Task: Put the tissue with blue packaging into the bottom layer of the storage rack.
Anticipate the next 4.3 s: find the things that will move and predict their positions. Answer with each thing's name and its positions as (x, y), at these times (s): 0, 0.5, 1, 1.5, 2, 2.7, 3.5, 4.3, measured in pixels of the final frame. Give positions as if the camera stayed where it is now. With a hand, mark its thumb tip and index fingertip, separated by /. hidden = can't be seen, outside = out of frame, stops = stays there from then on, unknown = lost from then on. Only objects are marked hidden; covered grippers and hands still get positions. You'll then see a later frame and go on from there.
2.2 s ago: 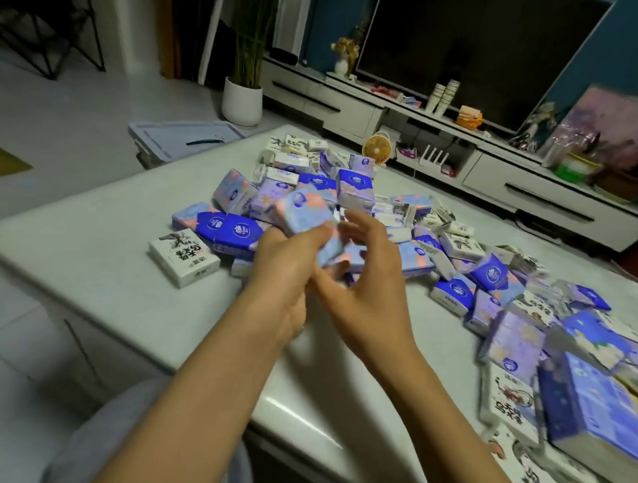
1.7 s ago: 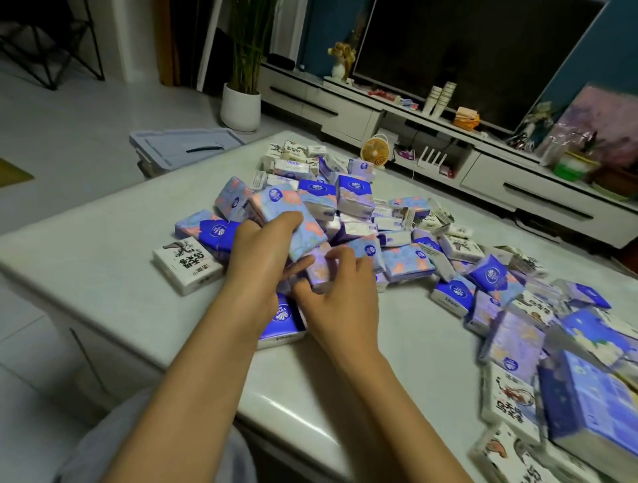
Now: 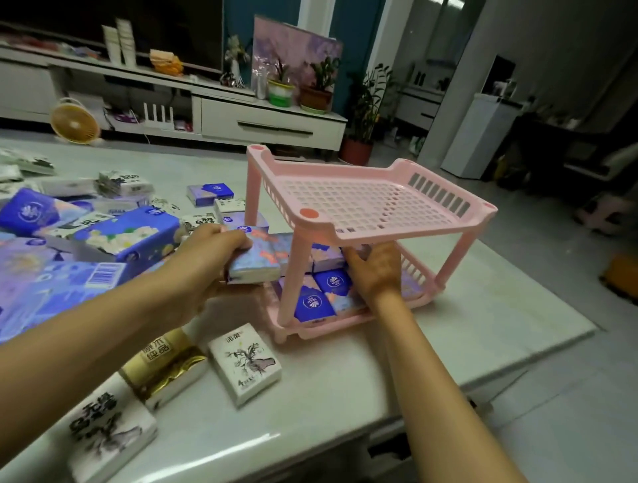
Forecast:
light blue coral-patterned tissue pack: (253, 256) hidden hidden hidden (292, 255) stops
right hand: (346, 233)/(353, 244) (343, 246)/(340, 249) (405, 242)/(409, 244) (395, 245)/(395, 246) (386, 292)/(371, 288) outside outside outside

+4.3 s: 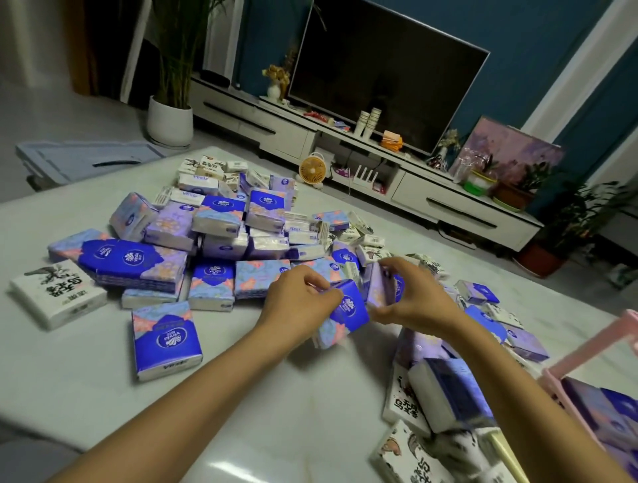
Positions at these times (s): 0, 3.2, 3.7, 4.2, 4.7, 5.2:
royal blue and light blue tissue pack: (342, 314) outside outside stops
lilac floral tissue pack: (379, 286) outside stops
lilac floral tissue pack: (419, 347) (419, 347) (419, 347) (419, 347) (421, 341) (389, 318)
right hand: (363, 309)/(373, 261) outside outside outside (412, 341)/(404, 310) (369, 319)/(370, 296)

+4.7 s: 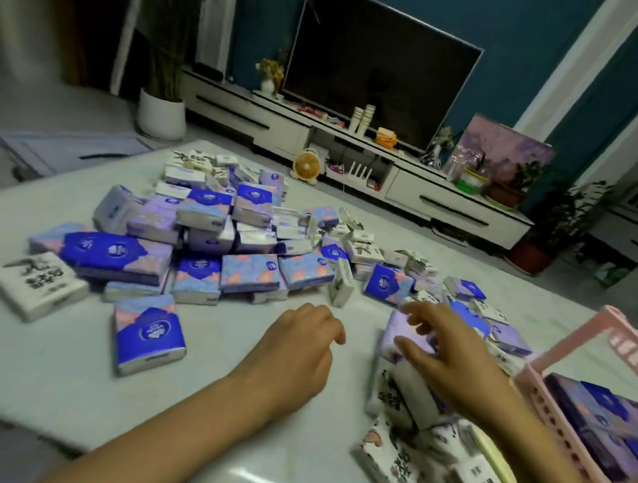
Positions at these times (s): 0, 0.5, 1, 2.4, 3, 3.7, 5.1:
lilac floral tissue pack: (406, 335) (370, 310) (228, 262) outside outside outside outside
light blue coral-patterned tissue pack: (250, 272) (250, 272) (277, 265) outside outside outside outside
left hand: (329, 330)/(352, 324) (339, 312)/(343, 277) (244, 264)/(239, 268) outside outside outside (510, 460)/(510, 455)
right hand: (395, 334)/(388, 303) (354, 313)/(356, 290) (275, 265)/(259, 250) outside outside outside outside

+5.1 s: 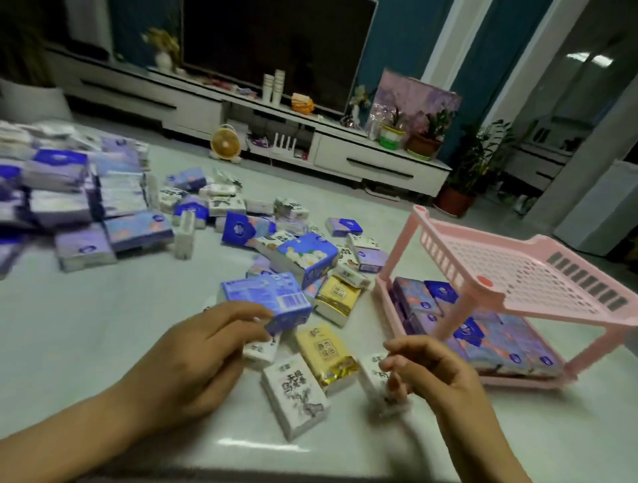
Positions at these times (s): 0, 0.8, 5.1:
light blue coral-patterned tissue pack: (140, 230) (110, 221) hidden
left hand: (258, 339)/(277, 338) (35, 198)/(57, 197) (405, 304)/(414, 287)
right hand: (389, 364)/(382, 355) (102, 232)/(143, 205) (483, 320)/(477, 320)

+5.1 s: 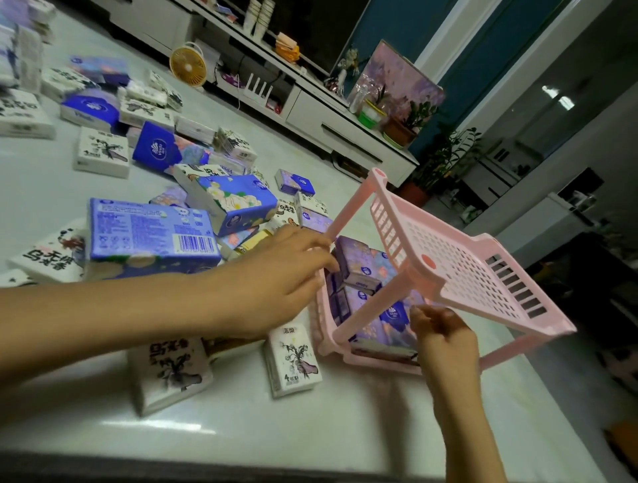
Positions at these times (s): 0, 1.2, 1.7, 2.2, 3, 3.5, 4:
royal blue and lilac tissue pack: hidden outside outside outside (154, 387) (389, 434) (405, 392)
royal blue and light blue tissue pack: hidden outside outside outside (415, 420) (429, 327) (437, 309)
left hand: (335, 274)/(351, 258) outside outside outside (144, 443)/(198, 371) (394, 447)/(402, 428) (409, 402)/(417, 393)
right hand: (415, 308)/(408, 306) outside outside outside outside/(403, 371) (415, 348)/(423, 315) (440, 299)/(439, 305)

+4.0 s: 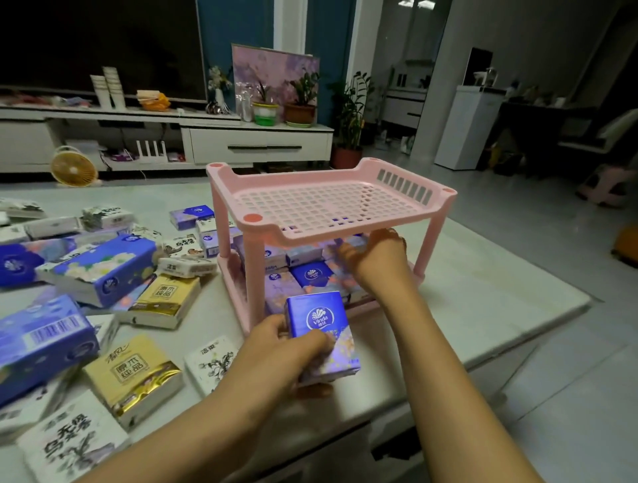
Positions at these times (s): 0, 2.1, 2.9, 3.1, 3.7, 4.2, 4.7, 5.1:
left hand: (330, 341)/(331, 330) (246, 266)/(259, 252) outside outside outside outside outside outside

